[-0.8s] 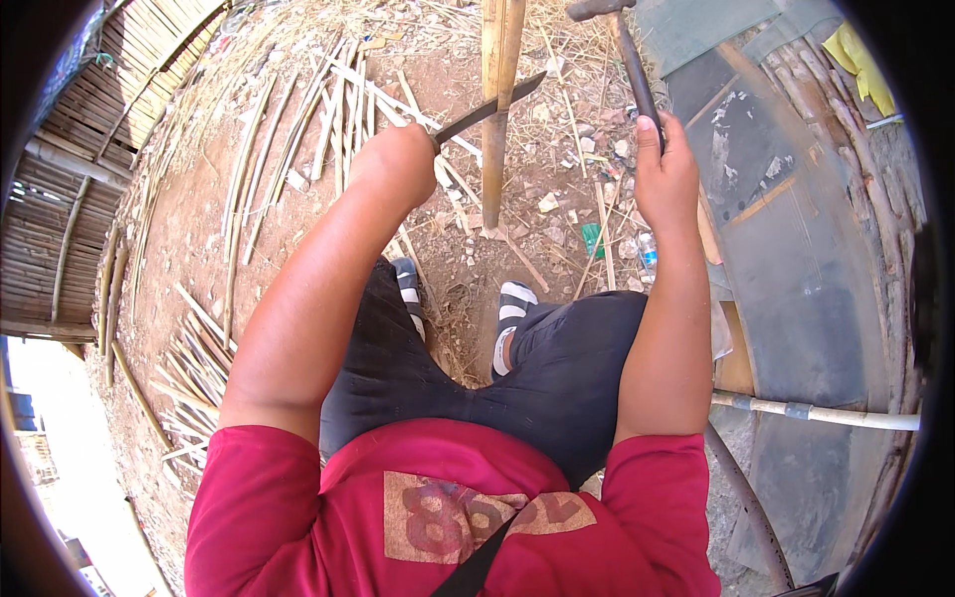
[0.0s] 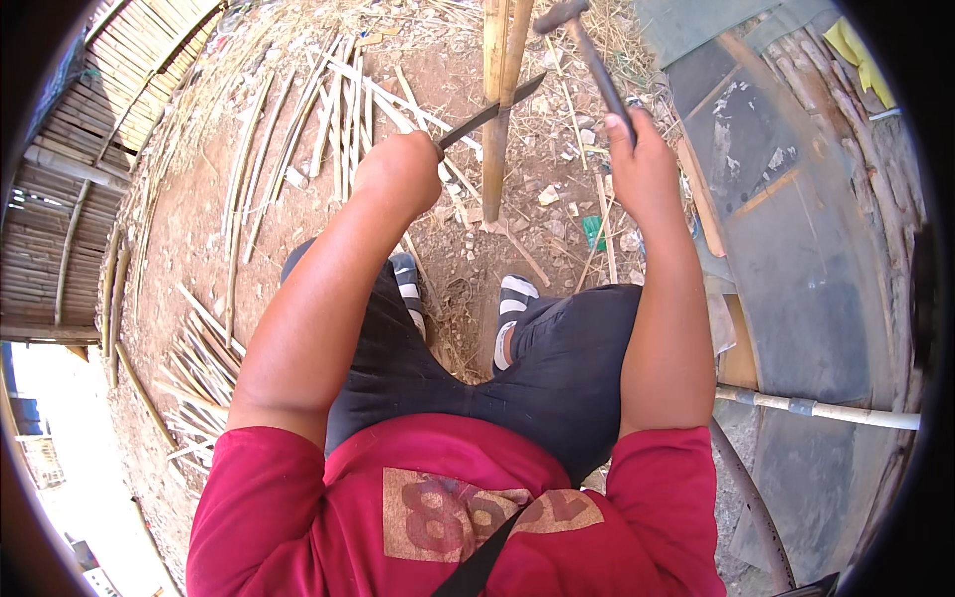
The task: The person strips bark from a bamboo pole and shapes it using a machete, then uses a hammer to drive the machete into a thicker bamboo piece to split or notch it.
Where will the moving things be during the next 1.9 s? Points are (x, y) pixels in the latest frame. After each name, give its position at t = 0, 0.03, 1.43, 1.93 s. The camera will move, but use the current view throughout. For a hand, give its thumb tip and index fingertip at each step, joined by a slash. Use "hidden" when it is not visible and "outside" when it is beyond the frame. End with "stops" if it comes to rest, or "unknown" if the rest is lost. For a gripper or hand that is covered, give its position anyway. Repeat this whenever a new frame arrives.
hammer with black handle: (594, 64) (577, 88) (581, 64) (567, 84)
left hand: (425, 169)/(420, 164) (425, 169)/(421, 163) (409, 187)/(410, 178) (412, 180)/(415, 172)
right hand: (611, 125)/(617, 127) (602, 133)/(611, 136) (602, 122)/(607, 131) (591, 131)/(599, 140)

